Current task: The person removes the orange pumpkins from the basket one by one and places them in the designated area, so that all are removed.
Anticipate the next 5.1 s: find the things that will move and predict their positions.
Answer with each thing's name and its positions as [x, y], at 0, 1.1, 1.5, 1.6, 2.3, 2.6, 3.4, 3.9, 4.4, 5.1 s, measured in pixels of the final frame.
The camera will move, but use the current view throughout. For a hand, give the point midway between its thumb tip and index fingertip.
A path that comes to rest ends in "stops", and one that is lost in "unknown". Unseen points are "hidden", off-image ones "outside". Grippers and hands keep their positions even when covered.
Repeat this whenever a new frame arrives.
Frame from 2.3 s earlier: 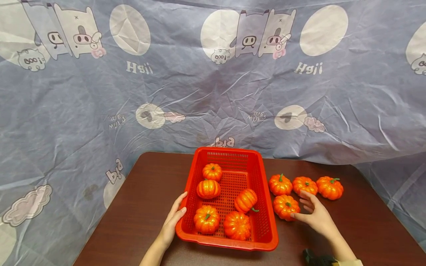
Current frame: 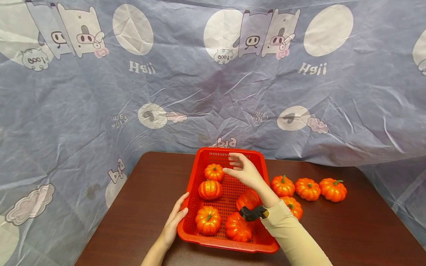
orange pumpkin: [210, 190] [210, 190] [210, 190] [210, 190] [210, 189] [210, 185] [223, 166] [250, 165] [278, 174] [307, 193]
right hand: [231, 162] [221, 177] [220, 182] [220, 183] [219, 185] [220, 182] [236, 165] [264, 165] [292, 174] [322, 197]

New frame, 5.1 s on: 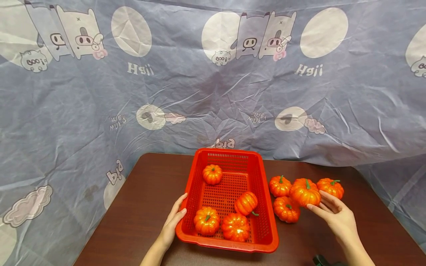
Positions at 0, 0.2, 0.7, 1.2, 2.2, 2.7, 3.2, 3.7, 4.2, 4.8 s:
orange pumpkin: [305, 192] [310, 200] [315, 210] [314, 213] stops
right hand: [320, 197] [324, 204] [328, 214] [327, 218] [328, 212] [325, 190] [306, 175] [280, 176] [262, 186] [253, 195]

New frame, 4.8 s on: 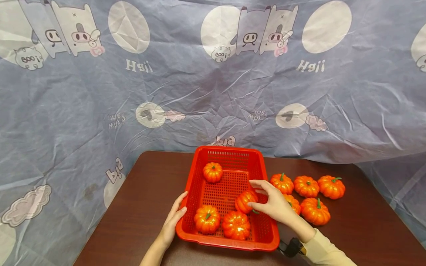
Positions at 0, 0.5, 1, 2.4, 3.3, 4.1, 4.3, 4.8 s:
orange pumpkin: [246, 201] [246, 201] [246, 202] [244, 195] [289, 183] [339, 197] [346, 201] [347, 211]
right hand: [253, 193] [249, 197] [251, 200] [253, 194] [309, 183] [362, 198] [368, 202] [367, 211]

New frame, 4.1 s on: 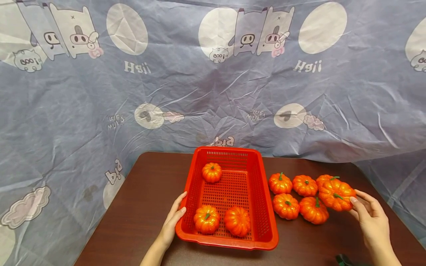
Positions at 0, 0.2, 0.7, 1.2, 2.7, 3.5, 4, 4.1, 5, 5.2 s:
orange pumpkin: [337, 195] [344, 199] [345, 209] [344, 212] [341, 208] stops
right hand: [360, 196] [366, 200] [365, 209] [364, 212] [325, 169] [258, 185] [244, 203] [243, 207] [239, 221] [239, 222]

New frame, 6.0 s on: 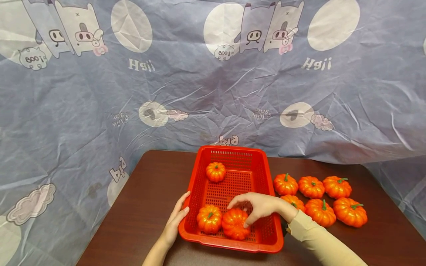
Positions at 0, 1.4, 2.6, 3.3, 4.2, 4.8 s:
large orange pumpkin: [236, 224] [265, 194] [308, 211] [313, 225] [306, 236] [303, 241]
right hand: [241, 217] [277, 188] [318, 208] [323, 221] [311, 229] [308, 233]

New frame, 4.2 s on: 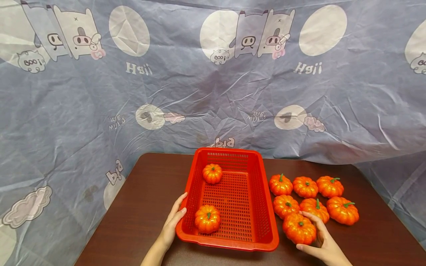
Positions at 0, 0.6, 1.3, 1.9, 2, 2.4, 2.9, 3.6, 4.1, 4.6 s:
right hand: [305, 227] [302, 231] [307, 229] [307, 193] [303, 186] [283, 170] [251, 164] [219, 182] [213, 198] [210, 210]

